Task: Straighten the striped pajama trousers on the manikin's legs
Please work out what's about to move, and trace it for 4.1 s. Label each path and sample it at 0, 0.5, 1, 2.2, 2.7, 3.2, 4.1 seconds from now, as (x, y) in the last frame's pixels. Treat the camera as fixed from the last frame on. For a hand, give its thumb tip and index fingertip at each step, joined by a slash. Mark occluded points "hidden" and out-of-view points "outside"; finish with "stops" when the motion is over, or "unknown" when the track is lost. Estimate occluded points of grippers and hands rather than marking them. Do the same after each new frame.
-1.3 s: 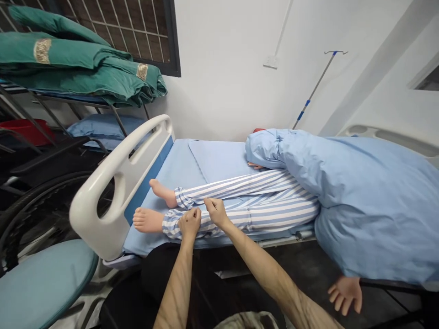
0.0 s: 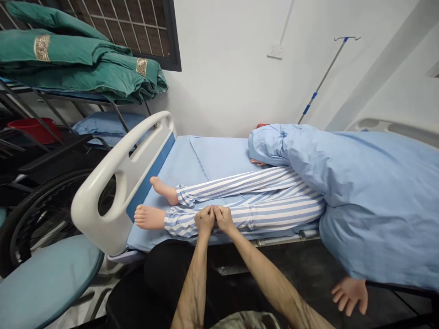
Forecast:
left hand: (212, 205)/(210, 216) (212, 207)/(209, 218) (213, 205)/(215, 214) (215, 202)/(213, 210) (229, 203)/(228, 211) (229, 197)/(227, 206) (239, 197)/(240, 206)
right hand: (215, 207)/(218, 217) (216, 205)/(219, 216) (219, 201)/(222, 212) (236, 201)/(239, 212) (237, 197)/(241, 208) (236, 200)/(238, 211) (242, 199)/(244, 209)

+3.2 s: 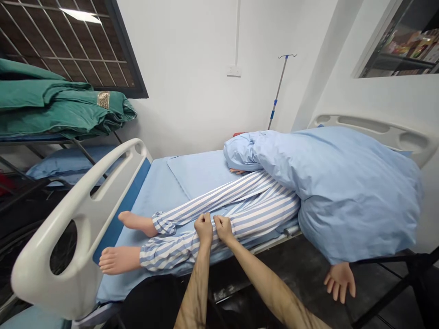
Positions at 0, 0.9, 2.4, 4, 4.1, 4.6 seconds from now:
left hand: (206, 215)/(206, 224) (217, 212)/(219, 220) (217, 212)/(222, 224) (175, 231)/(179, 233) (176, 231)/(179, 234) (181, 226)/(184, 236)
right hand: (214, 216)/(218, 227) (220, 213)/(224, 223) (248, 202)/(252, 212) (169, 228)/(177, 237) (169, 228)/(178, 236) (183, 222)/(190, 231)

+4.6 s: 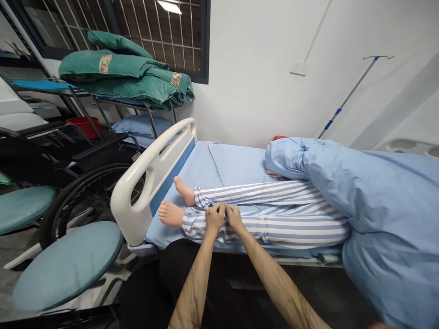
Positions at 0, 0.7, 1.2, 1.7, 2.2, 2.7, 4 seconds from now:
left hand: (221, 206)/(221, 217) (223, 205)/(221, 215) (232, 209)/(231, 219) (242, 202)/(241, 213) (247, 207)/(244, 217) (261, 210)/(260, 219) (273, 211)/(269, 220)
right hand: (225, 204)/(227, 214) (235, 206)/(239, 218) (240, 205)/(244, 216) (247, 204)/(249, 217) (259, 207)/(261, 219) (269, 203)/(270, 215) (294, 208)/(298, 220)

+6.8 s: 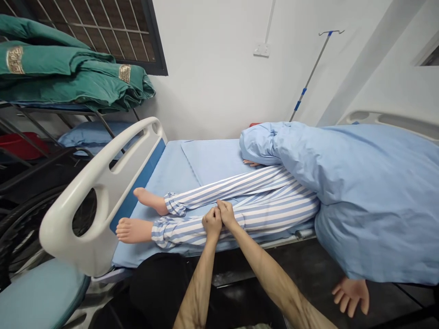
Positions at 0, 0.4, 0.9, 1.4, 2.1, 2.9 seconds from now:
left hand: (215, 206)/(217, 216) (217, 207)/(216, 218) (227, 204)/(227, 214) (237, 198)/(234, 210) (247, 206)/(245, 216) (181, 204)/(182, 195)
right hand: (217, 199)/(223, 209) (224, 201)/(229, 213) (231, 197)/(234, 208) (245, 197)/(248, 208) (267, 199)/(271, 210) (187, 207)/(186, 202)

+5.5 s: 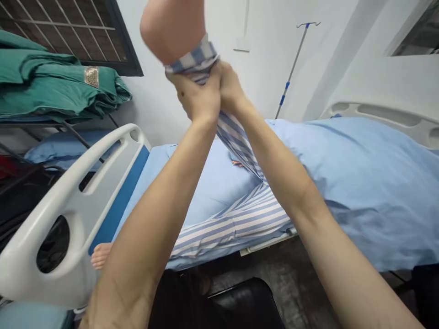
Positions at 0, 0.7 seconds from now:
manikin leg in striped pajamas: (232, 133) (212, 191)
left hand: (214, 68)/(167, 62) (165, 201)/(163, 206)
right hand: (203, 79)/(201, 80) (167, 206)/(168, 202)

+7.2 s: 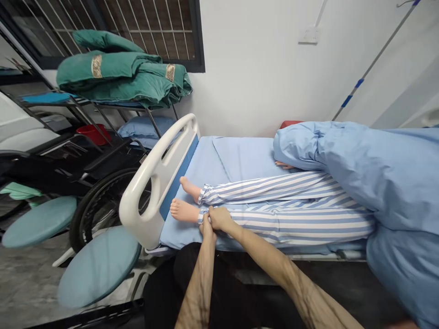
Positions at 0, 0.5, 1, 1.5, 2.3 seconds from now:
manikin leg in striped pajamas: (268, 225) (302, 193) (302, 195) (268, 225) (272, 228)
left hand: (210, 214)/(209, 218) (270, 128)/(251, 126) (266, 135)/(251, 133) (211, 212)/(210, 214) (212, 218)/(211, 223)
right hand: (212, 223)/(211, 213) (254, 152)/(253, 136) (248, 159)/(250, 140) (212, 225)/(210, 213) (214, 231)/(211, 218)

